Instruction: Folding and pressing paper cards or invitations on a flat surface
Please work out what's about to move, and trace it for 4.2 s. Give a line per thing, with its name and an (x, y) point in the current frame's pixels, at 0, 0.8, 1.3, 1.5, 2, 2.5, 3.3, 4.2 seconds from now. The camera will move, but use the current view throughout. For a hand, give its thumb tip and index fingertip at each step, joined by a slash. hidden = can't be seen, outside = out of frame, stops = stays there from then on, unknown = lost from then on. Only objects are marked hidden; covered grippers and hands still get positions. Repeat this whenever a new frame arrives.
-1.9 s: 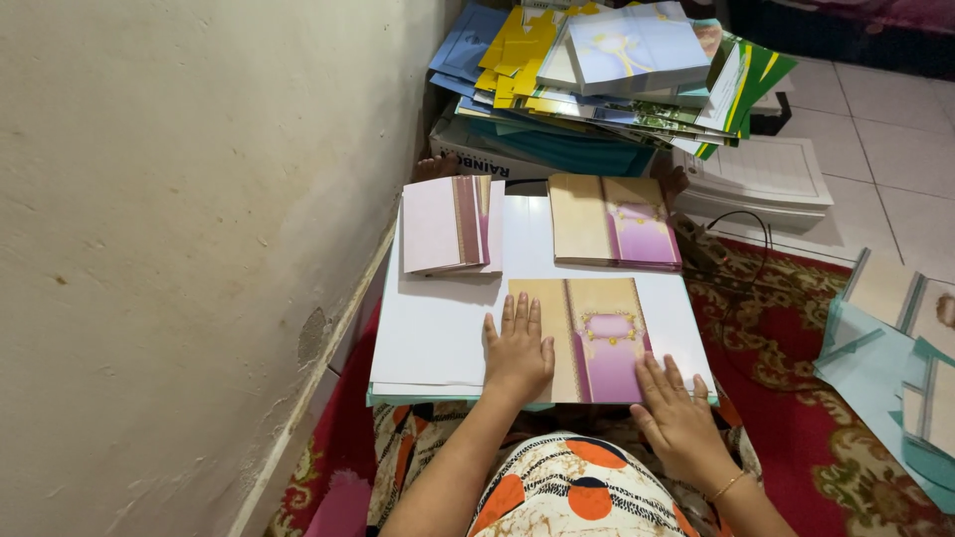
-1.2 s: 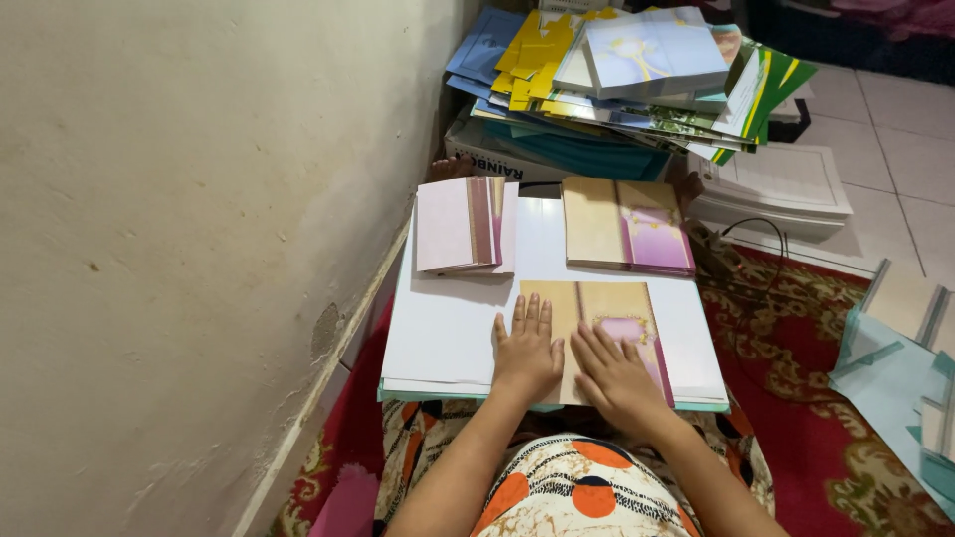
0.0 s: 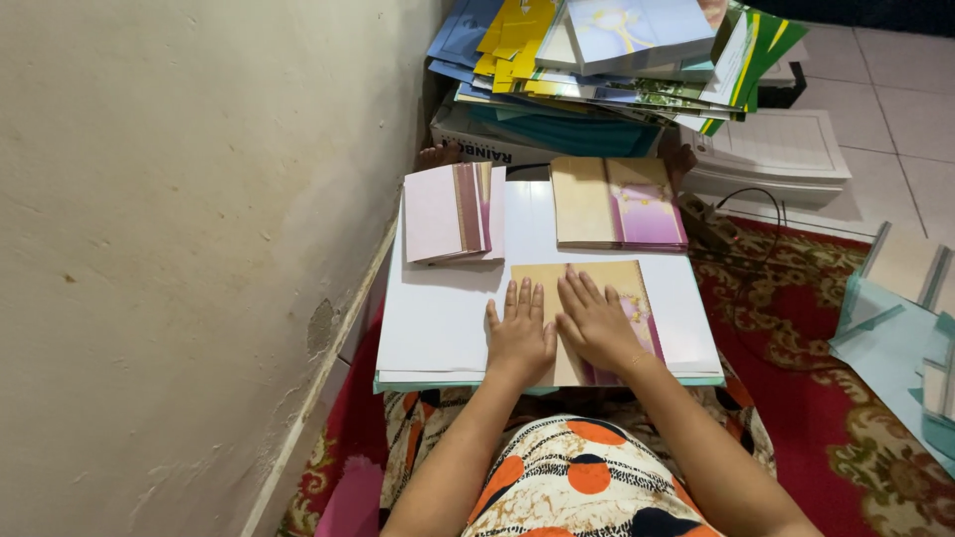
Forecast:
right hand: (558, 317)/(559, 281) (561, 329)/(559, 292) (580, 379)/(573, 336) (557, 314)/(556, 282) (580, 379)/(569, 336) (570, 348)/(564, 307) (561, 308)/(559, 275) (564, 334)/(560, 296)

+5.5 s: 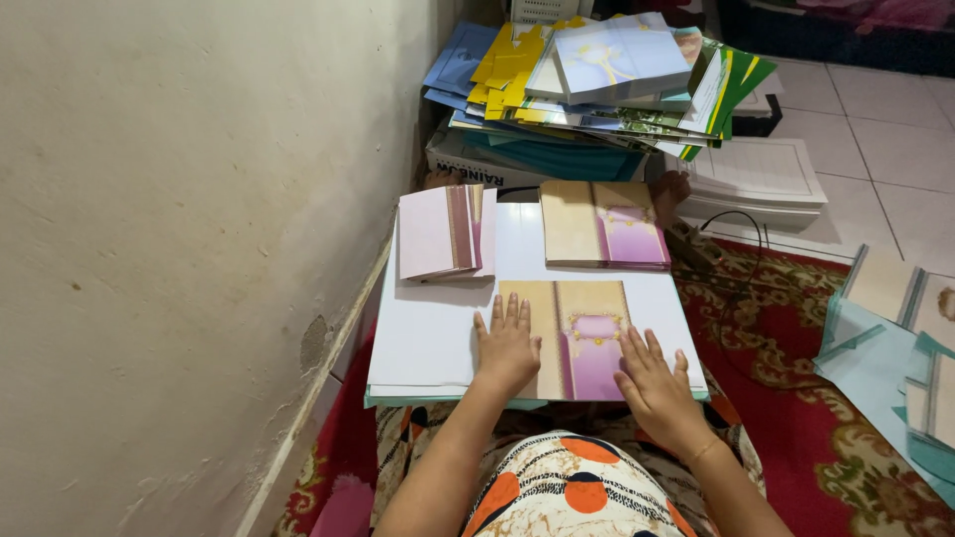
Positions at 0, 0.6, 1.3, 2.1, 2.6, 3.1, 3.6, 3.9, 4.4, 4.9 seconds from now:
left hand: (537, 336)/(525, 299) (580, 323)/(561, 284) (572, 328)/(562, 287) (570, 390)/(573, 342) (559, 390)/(540, 339) (577, 391)/(575, 336) (582, 364)/(571, 313) (587, 365)/(578, 319) (448, 240)/(398, 230) (498, 241)/(431, 227)
right hand: (616, 373)/(621, 332) (591, 349)/(597, 315) stops

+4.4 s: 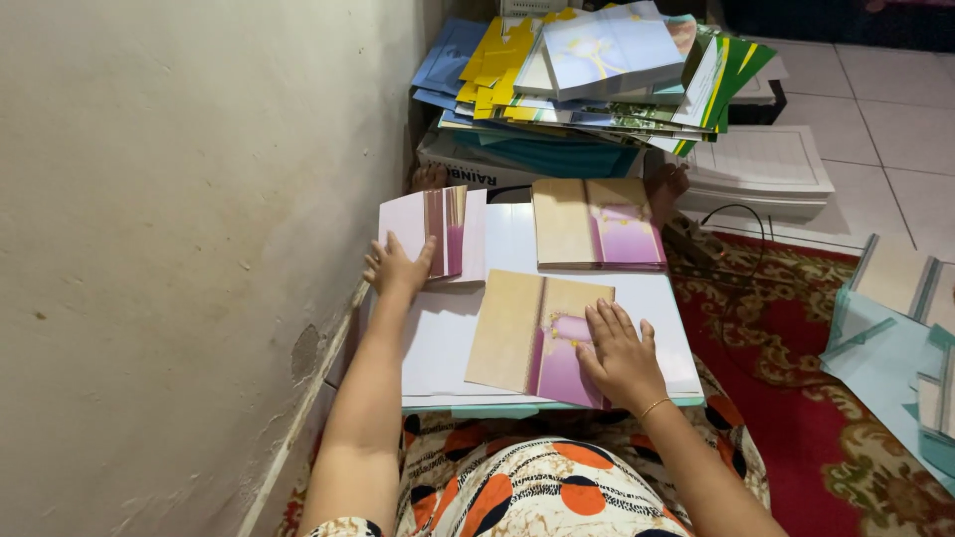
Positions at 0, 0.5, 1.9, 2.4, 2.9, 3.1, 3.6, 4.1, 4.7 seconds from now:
stack of folded pink cards: (431, 236) (439, 228) (457, 232) stops
left hand: (437, 242)/(387, 232) (486, 242)/(419, 229) (499, 252)/(445, 224) (530, 272)/(487, 228) (555, 338)/(532, 291) (570, 408)/(570, 346) (568, 404)/(562, 344) (569, 344)/(554, 302) (536, 406)/(524, 355)

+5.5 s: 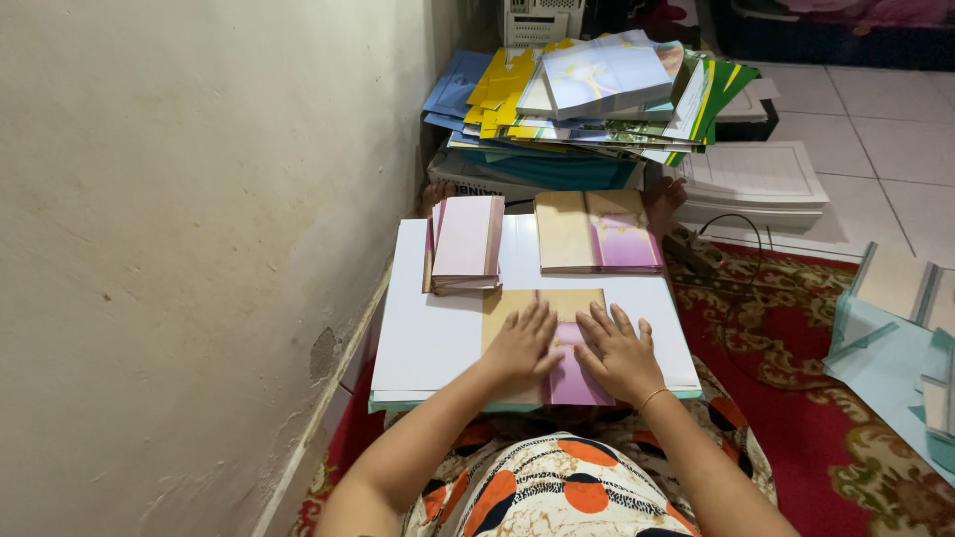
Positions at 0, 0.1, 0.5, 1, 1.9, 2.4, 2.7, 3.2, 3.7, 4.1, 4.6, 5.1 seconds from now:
tan and purple invitation card: (546, 346) (546, 346) (547, 344) (544, 345) (541, 343) (542, 342) (542, 344) (541, 344) (542, 343) (542, 341) (517, 371) (517, 365)
left hand: (565, 359)/(556, 317) (566, 333)/(549, 296) (567, 396)/(561, 344) (569, 384)/(558, 337) (538, 360)/(502, 319) (539, 363)/(526, 325) (534, 362)/(504, 322) (537, 365)/(526, 325) (539, 366)/(530, 328) (541, 364)/(534, 328) (507, 396)/(495, 355) (492, 406)/(441, 369)
right hand: (576, 347)/(576, 317) (577, 348)/(576, 318) (577, 347)/(577, 315) (576, 347)/(577, 318) (551, 351)/(575, 320) (542, 360)/(546, 326) (544, 356)/(566, 322) (538, 362)/(543, 330) (541, 363)/(540, 329) (543, 358)/(549, 326) (573, 409)/(590, 353) (574, 414)/(589, 360)

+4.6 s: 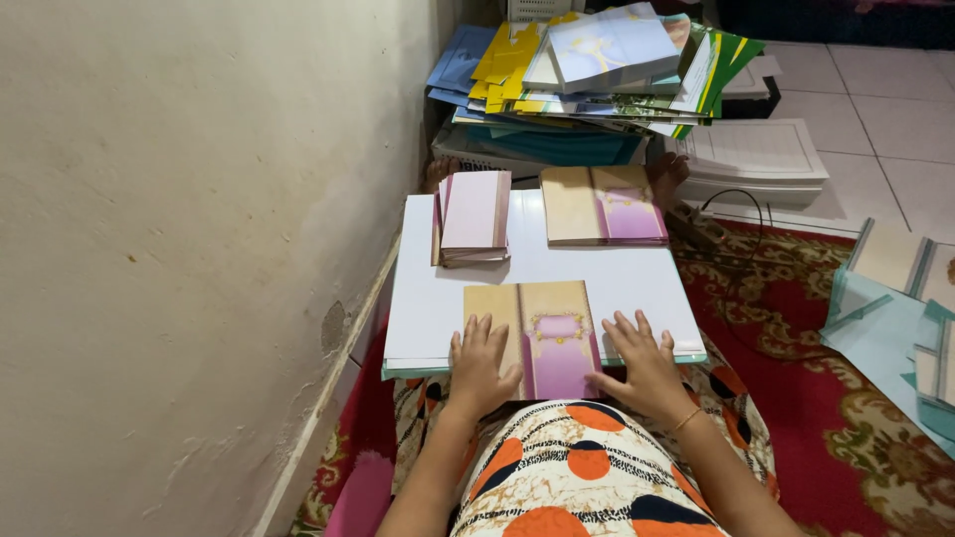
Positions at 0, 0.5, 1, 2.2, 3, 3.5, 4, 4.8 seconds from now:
tan and purple invitation card: (530, 340) (530, 334) (572, 304) (599, 207) stops
tan and purple invitation card with pink inside: (476, 209) (476, 209) (476, 209) (476, 209) (486, 238) (485, 242) (554, 264) (590, 290)
left hand: (519, 365)/(507, 327) (505, 374)/(454, 339) (522, 350)/(514, 303) (564, 230)/(543, 222) (483, 306)/(486, 283) (506, 298)/(478, 273) (555, 347)/(498, 296) (531, 324)/(536, 298)
right hand: (584, 377)/(601, 324) (585, 382)/(599, 331) (634, 338)/(647, 301) (644, 225)/(655, 207) (543, 281)/(542, 265) (519, 277)/(520, 257) (595, 307)/(597, 274) (644, 264)/(641, 243)

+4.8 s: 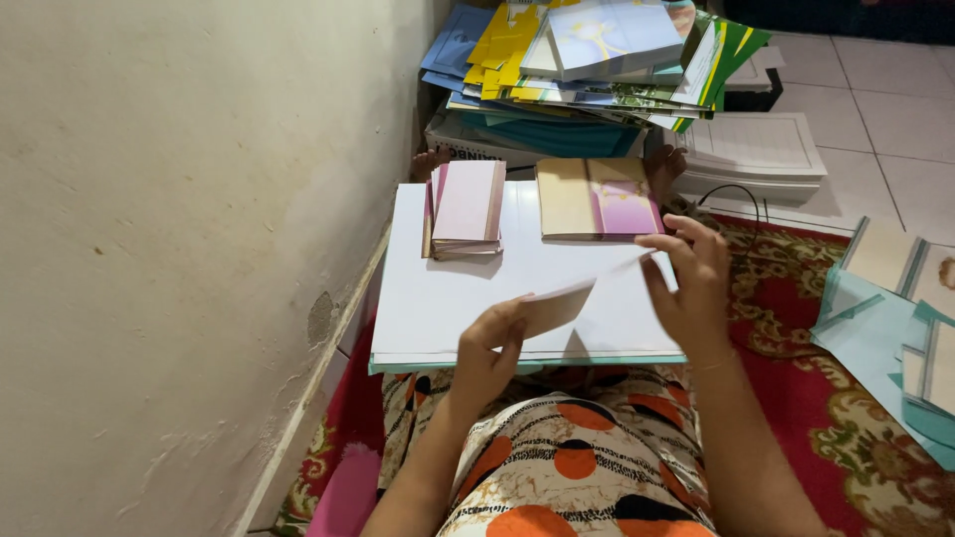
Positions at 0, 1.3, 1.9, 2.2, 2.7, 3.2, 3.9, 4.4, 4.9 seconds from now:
left hand: (524, 320)/(529, 294) (557, 314)/(540, 276) (555, 305)/(538, 272) stops
right hand: (641, 260)/(639, 239) (561, 307)/(560, 277) (563, 315)/(561, 282) (560, 317)/(557, 285) (553, 282)/(557, 253) (625, 359)/(630, 318) (565, 337)/(560, 302) (554, 288)/(558, 258) (554, 285)/(557, 255)

